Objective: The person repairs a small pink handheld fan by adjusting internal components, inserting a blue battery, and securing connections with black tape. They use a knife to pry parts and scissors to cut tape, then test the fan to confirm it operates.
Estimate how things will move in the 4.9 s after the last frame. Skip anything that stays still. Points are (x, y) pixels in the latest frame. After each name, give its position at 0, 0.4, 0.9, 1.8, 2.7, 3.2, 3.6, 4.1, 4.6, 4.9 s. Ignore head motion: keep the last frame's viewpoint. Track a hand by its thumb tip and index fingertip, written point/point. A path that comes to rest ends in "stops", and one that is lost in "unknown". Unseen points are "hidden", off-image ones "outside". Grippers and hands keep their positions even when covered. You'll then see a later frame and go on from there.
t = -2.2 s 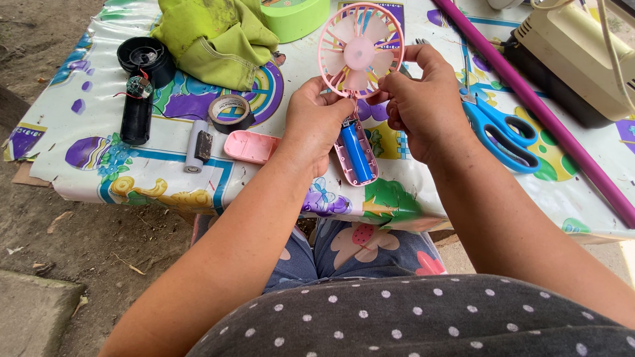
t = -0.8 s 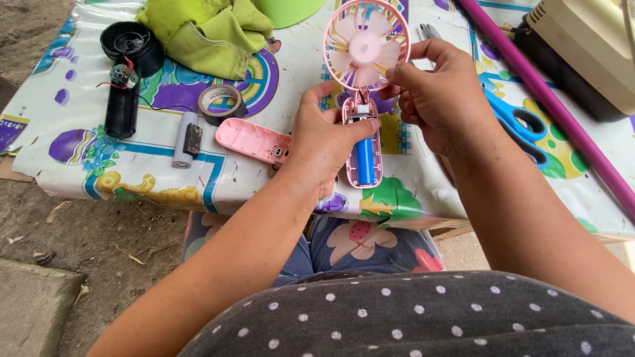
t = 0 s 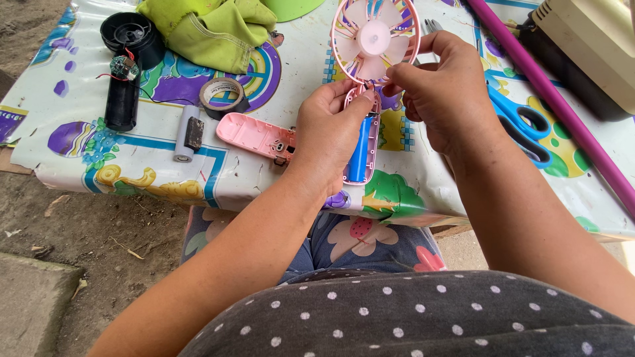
pink handheld fan with blue battery: (367, 87) (365, 88) (367, 88) (368, 91) (359, 91) (364, 91) (371, 98) (373, 100) (368, 110) (371, 106)
small pink plastic clip: hidden hidden hidden hidden (419, 80) (384, 87) (388, 91) (387, 91) (400, 87) (407, 84)
left hand: (371, 94)/(365, 84) (365, 94)/(362, 85) (367, 98)/(363, 87) (371, 98)/(367, 88) (365, 96)/(362, 90) (367, 97)/(364, 91) (373, 96)/(369, 95) (379, 108)/(374, 105) (378, 120)/(359, 98) (377, 140)/(368, 92)
right hand: (393, 71)/(402, 54) (385, 66)/(396, 59) (379, 79)/(398, 56) (383, 49)/(388, 59) (428, 82)/(431, 57) (387, 90)/(398, 78) (392, 74)/(397, 76) (392, 78)/(394, 79) (394, 87)/(393, 88) (409, 66)/(410, 73)

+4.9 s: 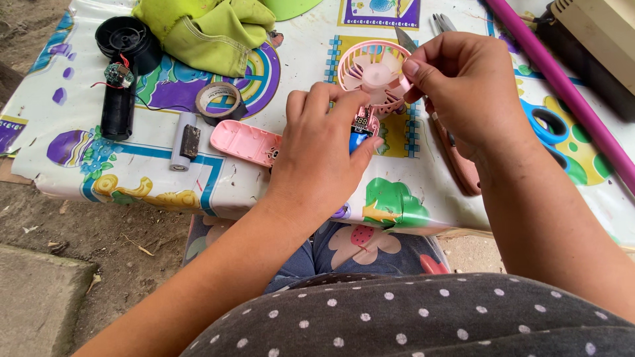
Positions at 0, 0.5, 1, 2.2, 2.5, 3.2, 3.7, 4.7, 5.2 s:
pink handheld fan with blue battery: (367, 111) (374, 110) (375, 111) (370, 111) (371, 121) (369, 122) (369, 125) (371, 123) (368, 119)
small pink plastic clip: (407, 85) (415, 84) (426, 131) hidden hidden hidden hidden hidden (397, 97)
left hand: (373, 147)/(363, 96) (380, 150)/(373, 104) (367, 121)/(348, 99) (340, 140)/(353, 52) (352, 160)/(338, 70) (347, 161)/(343, 70) (348, 163)/(343, 71) (355, 163)/(342, 69) (354, 162)/(333, 70)
right hand: (409, 66)/(410, 74) (424, 69)/(419, 68) (440, 86)/(411, 114) (397, 152)/(387, 88) (397, 141)/(379, 87) (389, 154)/(385, 112) (388, 156)/(381, 120) (386, 152)/(378, 120) (487, 140)/(510, 136)

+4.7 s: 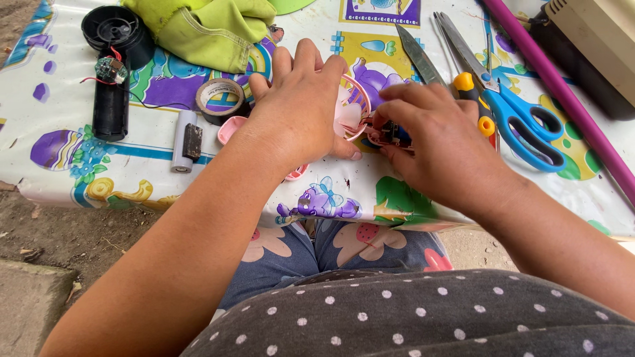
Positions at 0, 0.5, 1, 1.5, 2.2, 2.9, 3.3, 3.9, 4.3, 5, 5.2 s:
yellow and black screwdriver: (464, 84) (464, 84) (458, 82) (447, 76) (545, 26) (460, 66) (448, 7) hidden hidden hidden hidden
knife with brown handle: (429, 71) (429, 71) (429, 71) (429, 71) (429, 71) (443, 106) (552, 43) (589, 27) (520, 66) (494, 52) (468, 50)
left hand: (353, 164)/(339, 69) (353, 164)/(330, 70) (362, 168)/(354, 123) (363, 179)/(358, 130) (365, 181)/(363, 128) (366, 172)/(362, 120) (363, 166)/(361, 117) (362, 141)/(358, 118) (359, 139)/(358, 119) stops
right hand: (385, 153)/(377, 121) (482, 140)/(504, 136) (473, 119)/(491, 113) (458, 104)/(472, 76) (596, 13)/(568, 29) (457, 155)/(473, 117) (546, 89)/(550, 67) (578, 52)/(567, 67) (551, 44)/(539, 55) (506, 18)/(499, 41) (476, 11)/(482, 33)

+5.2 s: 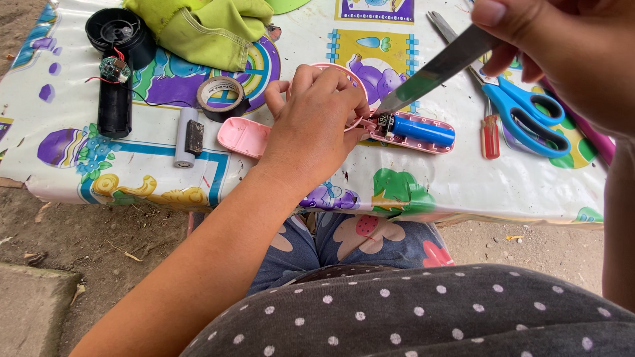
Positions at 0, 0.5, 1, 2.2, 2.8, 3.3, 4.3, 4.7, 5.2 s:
knife with brown handle: (476, 42) (423, 29) (447, 22) (456, 22) (439, 27) (465, 46) (449, 53) stops
left hand: (367, 136)/(363, 116) (368, 136)/(361, 120) (368, 132)/(364, 118) (377, 132)/(366, 118) (375, 133)/(367, 119) (374, 128)/(368, 95) (378, 135)/(369, 112) (377, 135)/(368, 115) (374, 133)/(371, 111)
right hand: (484, 2)/(490, 25) (443, 5)/(458, 22) (456, 7)/(469, 20) (468, 13)/(472, 16) (465, 16)/(467, 13) (472, 66)/(468, 60) (388, 124)/(394, 100) (388, 129)/(386, 112) (386, 126)/(392, 108)

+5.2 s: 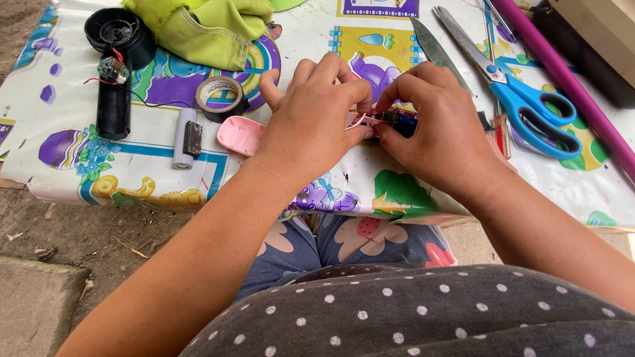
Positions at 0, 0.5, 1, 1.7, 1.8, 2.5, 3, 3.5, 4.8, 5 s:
small pink plastic clip: (399, 95) (399, 95) (399, 95) (399, 95) (399, 95) (399, 95) (404, 73) (365, 93) (371, 93) (370, 90)
left hand: (368, 135)/(364, 113) (365, 133)/(361, 114) (359, 133)/(356, 101) (361, 136)/(353, 100) (363, 135)/(354, 97) (357, 155)/(342, 102) (353, 150)/(347, 105) (351, 150)/(345, 109) (349, 152)/(346, 103) (360, 150)/(350, 95)
right hand: (380, 128)/(385, 110) (378, 126)/(381, 106) (375, 136)/(372, 121) (371, 134)/(365, 119) (370, 126)/(370, 102) (439, 85)/(425, 76) (418, 80)/(413, 67) (384, 94)/(377, 70) (392, 86)/(387, 83) (388, 81)/(385, 81)

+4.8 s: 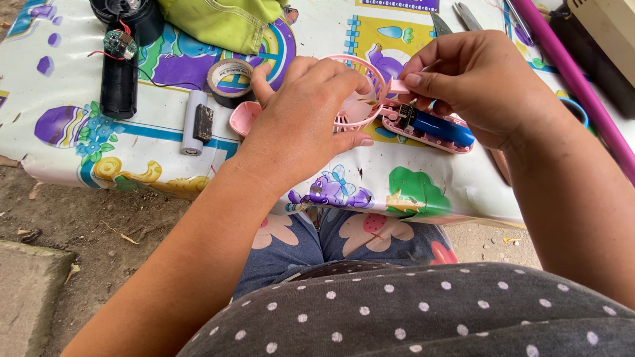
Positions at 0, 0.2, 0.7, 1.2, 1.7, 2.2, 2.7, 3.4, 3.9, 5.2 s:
small pink plastic clip: (395, 87) (394, 84) (389, 93) (389, 101) (388, 102) (389, 102) (390, 104) (388, 105) (390, 109) (391, 114)
left hand: (366, 148)/(367, 97) (379, 146)/(371, 88) (383, 153)/(378, 106) (378, 150)/(372, 102) (372, 150)/(371, 100) (369, 148)/(372, 99) (363, 139)/(373, 102) (362, 139)/(373, 110) (364, 139)/(365, 84) (362, 139)/(366, 104)
right hand: (414, 81)/(408, 78) (410, 77)/(407, 76) (390, 98)/(398, 91) (390, 111)/(403, 103) (389, 108)/(405, 102) (391, 113)/(405, 103) (391, 120)/(400, 107) (397, 112)/(391, 96) (397, 105)/(391, 96) (393, 116)/(388, 101)

